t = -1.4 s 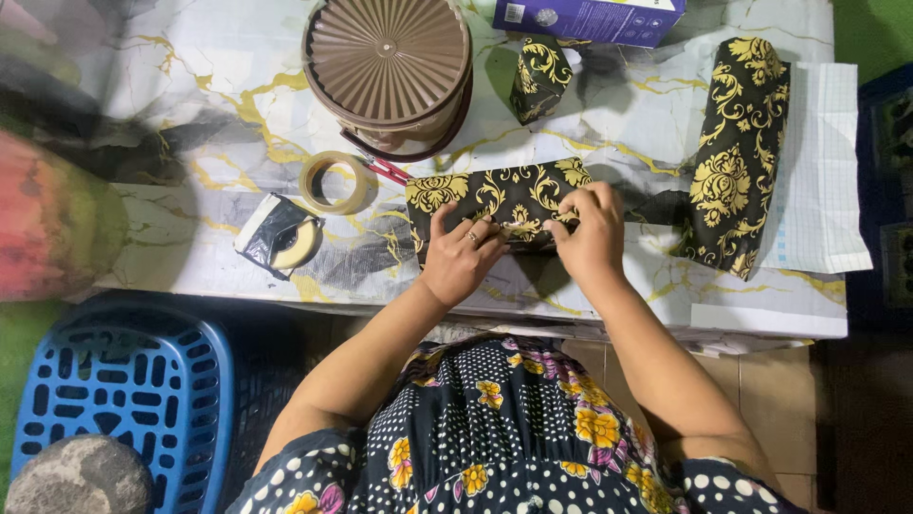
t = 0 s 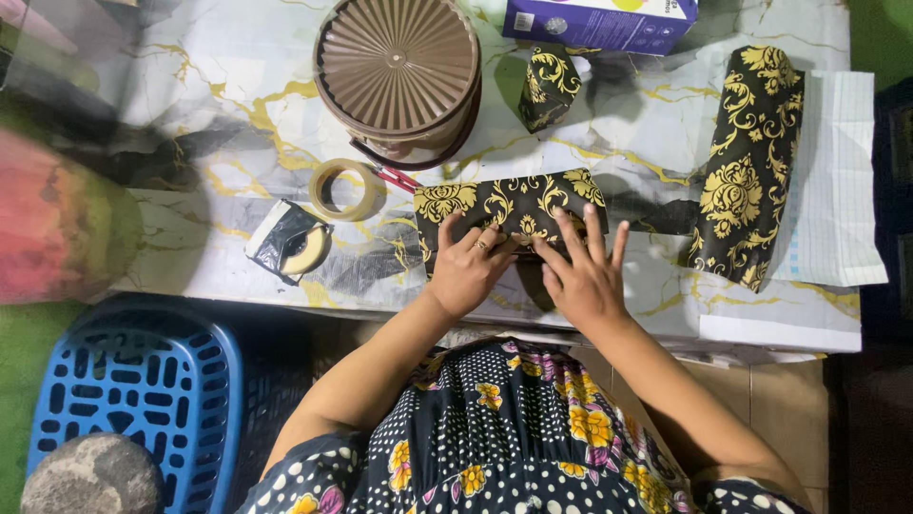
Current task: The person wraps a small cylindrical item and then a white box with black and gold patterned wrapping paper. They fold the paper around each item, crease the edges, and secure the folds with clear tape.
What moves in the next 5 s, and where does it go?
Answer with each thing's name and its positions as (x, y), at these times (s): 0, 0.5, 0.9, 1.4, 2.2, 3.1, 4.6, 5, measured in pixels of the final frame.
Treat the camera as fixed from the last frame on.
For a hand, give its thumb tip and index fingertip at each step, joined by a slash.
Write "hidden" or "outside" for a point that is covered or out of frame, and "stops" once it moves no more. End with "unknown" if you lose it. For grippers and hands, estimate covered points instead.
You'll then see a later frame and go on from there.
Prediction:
box wrapped in black and gold paper: (511, 216) (510, 216) (513, 217) (518, 220) (516, 220) (539, 207) (529, 235) (524, 230)
left hand: (510, 260)/(519, 238) (508, 255)/(502, 250) (428, 241)/(425, 240) (482, 195)/(473, 167) (502, 221)/(479, 191) (509, 262)/(489, 179) (504, 273)/(497, 189) (506, 255)/(494, 201)
right hand: (546, 270)/(536, 242) (530, 290)/(513, 238) (557, 268)/(566, 239) (552, 276)/(552, 263) (523, 238)/(537, 216) (541, 256)/(584, 197) (528, 271)/(566, 198) (529, 253)/(556, 206)

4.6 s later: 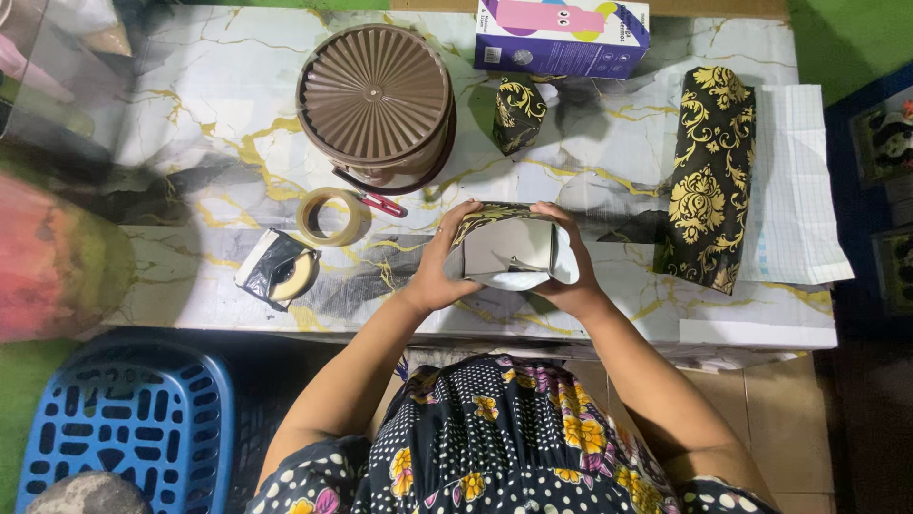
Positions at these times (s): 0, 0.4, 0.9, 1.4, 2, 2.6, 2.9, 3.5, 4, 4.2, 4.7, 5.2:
left hand: (487, 285)/(476, 205) (489, 268)/(474, 216) (481, 249)/(462, 199) (481, 239)/(471, 226) (477, 251)/(458, 239) (493, 236)/(479, 201) (495, 236)/(481, 203) (492, 237)/(487, 204) (487, 249)/(484, 228) (483, 250)/(484, 227) (469, 247)/(480, 225) (450, 256)/(477, 232)
right hand: (510, 282)/(541, 210) (510, 264)/(533, 218) (515, 254)/(532, 214) (520, 249)/(538, 211) (521, 245)/(543, 208) (536, 245)/(541, 238) (542, 237)/(541, 243) (538, 238)/(546, 214) (543, 244)/(541, 228) (551, 251)/(542, 233) (555, 243)/(545, 227) (559, 242)/(544, 240)

